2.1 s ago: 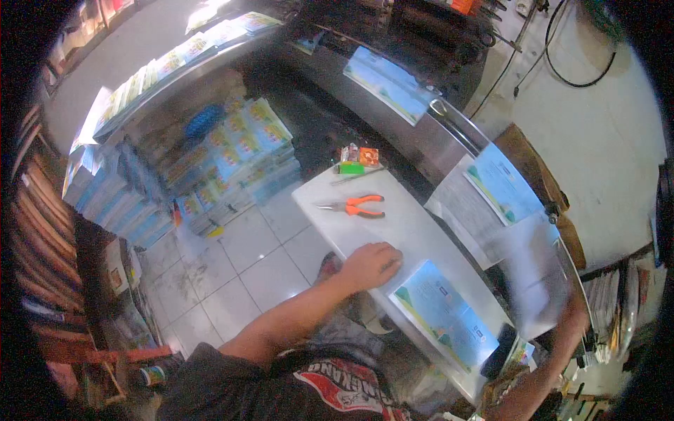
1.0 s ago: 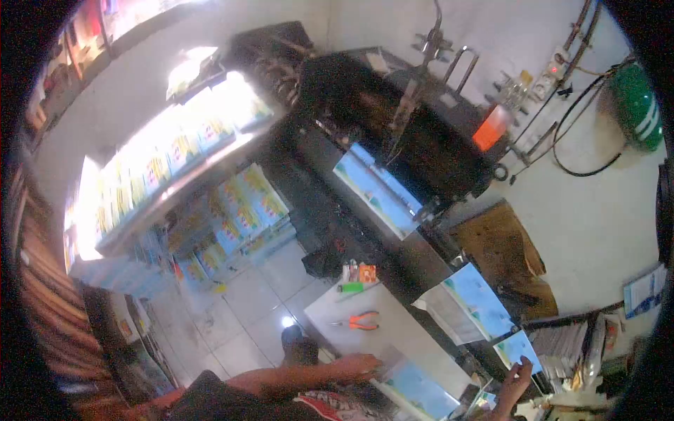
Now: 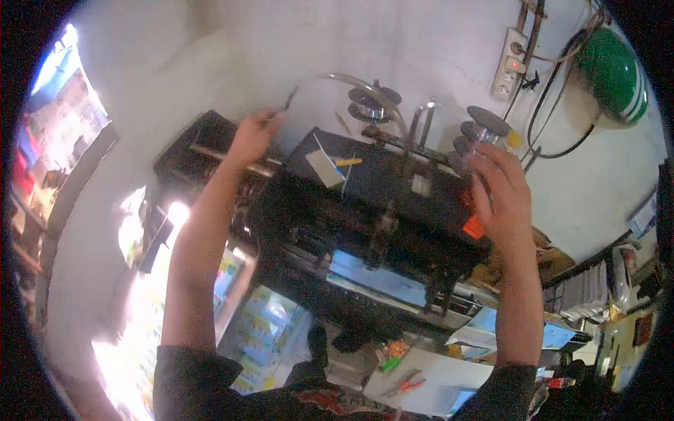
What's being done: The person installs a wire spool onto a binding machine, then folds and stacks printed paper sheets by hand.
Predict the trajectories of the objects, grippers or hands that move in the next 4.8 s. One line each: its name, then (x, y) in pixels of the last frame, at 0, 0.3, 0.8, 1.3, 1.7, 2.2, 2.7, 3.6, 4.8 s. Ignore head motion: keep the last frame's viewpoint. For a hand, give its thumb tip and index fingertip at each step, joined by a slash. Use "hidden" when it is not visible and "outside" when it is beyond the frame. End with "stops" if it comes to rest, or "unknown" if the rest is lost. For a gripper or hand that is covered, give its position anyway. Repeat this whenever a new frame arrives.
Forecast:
left hand: (280, 119)/(278, 115) (325, 100)/(329, 90) (344, 100)/(348, 93) (341, 92)/(338, 92) (338, 108)/(340, 107) (331, 116)/(335, 111) (330, 114)/(334, 112) (334, 113)/(339, 110) (335, 99)/(352, 90)
right hand: (477, 179)/(473, 156) (387, 92)/(378, 78) (398, 105)/(402, 107) (380, 122)/(382, 113) (379, 115)/(380, 101) (371, 110)/(372, 100) (366, 108)/(375, 97) (378, 115)/(380, 102) (381, 117)/(385, 104)

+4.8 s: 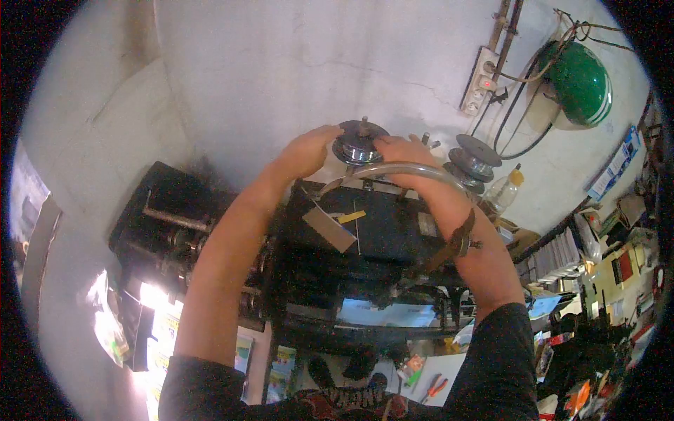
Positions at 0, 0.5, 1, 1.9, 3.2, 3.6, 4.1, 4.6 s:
left hand: (322, 145)/(340, 132) (324, 143)/(340, 136) (328, 141)/(340, 132) (362, 133)/(358, 126) (363, 137)/(363, 131) (363, 136)/(360, 130) stops
right hand: (381, 163)/(380, 146) (389, 164)/(381, 147) (380, 165)/(375, 150) (382, 135)/(383, 123) (373, 134)/(376, 133) (374, 133)/(374, 131) (372, 135)/(371, 127) (367, 133)/(370, 129)

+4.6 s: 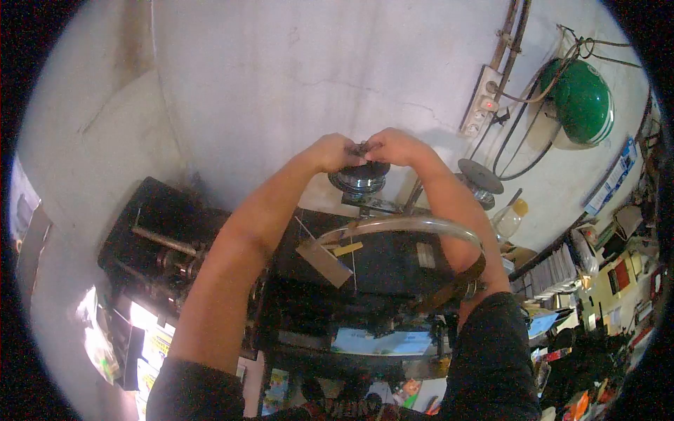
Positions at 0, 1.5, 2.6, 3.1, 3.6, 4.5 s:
small metal spool retaining collar: (365, 147) (385, 123) (364, 145) (365, 148) stops
left hand: (362, 165)/(353, 157) (368, 152)/(357, 141) (343, 132)/(334, 136) (328, 120)/(331, 123) (361, 161)/(358, 153) (360, 159)/(357, 155)
right hand: (366, 160)/(369, 155) (380, 125)/(383, 128) (362, 156)/(368, 146) (361, 155)/(368, 154) (369, 155)/(372, 155) (369, 167)/(382, 165)

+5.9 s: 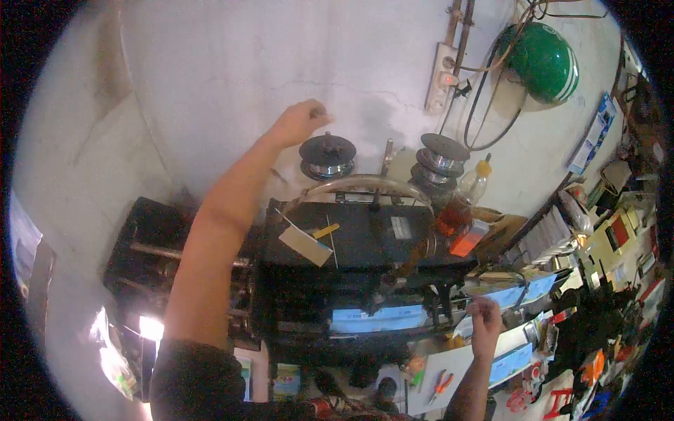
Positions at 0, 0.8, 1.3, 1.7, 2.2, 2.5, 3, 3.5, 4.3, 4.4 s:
left hand: (329, 122)/(320, 114) (338, 147)/(327, 139) (221, 137)/(219, 130) (136, 324)/(118, 296) (366, 402)/(355, 392) outside/(346, 416) outside outside (459, 399)/(450, 397) (459, 398)/(448, 396)
right hand: (475, 308)/(478, 301) (490, 369)/(491, 362) (521, 358)/(524, 351) (593, 382)/(587, 381) (570, 366)/(568, 369) (569, 362)/(564, 365) (549, 314)/(547, 320) (532, 335)/(531, 337) (531, 375)/(532, 369) (530, 377)/(530, 370)

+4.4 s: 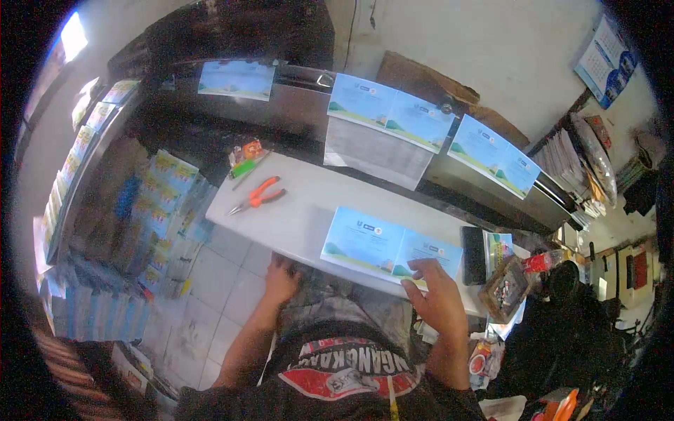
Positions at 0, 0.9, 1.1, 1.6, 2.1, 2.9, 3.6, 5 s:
light blue printed booklet: (392, 249) (392, 249) (392, 249) (392, 249) (392, 249) (382, 245) (503, 98) (234, 82)
light blue printed booklet: hidden hidden hidden hidden hidden hidden (397, 249) (492, 146)
left hand: (301, 272)/(290, 261) (355, 284)/(352, 276) (346, 286)/(339, 280) (350, 291)/(345, 282) (355, 289)/(351, 279) (355, 293)/(355, 279) (352, 284)/(344, 283) (354, 283)/(345, 278)
right hand: (406, 284)/(413, 266) (386, 285)/(395, 249) (386, 288)/(395, 249) (388, 286)/(389, 249) (387, 279)/(389, 244) (388, 282)/(393, 249) (528, 148)/(525, 130) (503, 165)/(499, 149)

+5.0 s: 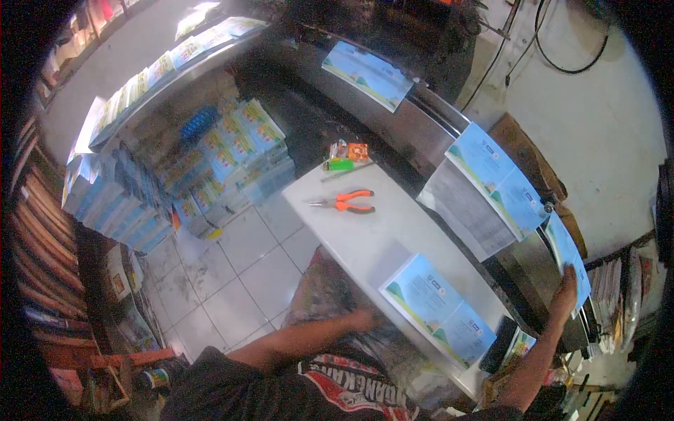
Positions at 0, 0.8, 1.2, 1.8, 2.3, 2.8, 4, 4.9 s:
light blue printed booklet: (567, 258) (496, 182) (496, 182) (496, 182) (496, 182) (496, 182) hidden hidden
light blue printed booklet: (439, 309) (431, 305) (602, 229) (359, 72) stops
light blue printed booklet: hidden hidden (436, 306) (436, 306) (431, 315) (560, 253) (479, 164) (479, 164)
light blue printed booklet: hidden hidden hidden hidden hidden (440, 304) (599, 212) (554, 259)
right hand: (568, 282)/(572, 266) (439, 344)/(446, 324) (594, 278)/(602, 260) (476, 318)/(494, 295) (475, 326)/(475, 315) (561, 279)/(565, 260) (589, 267)/(598, 247) (421, 336)/(435, 308)

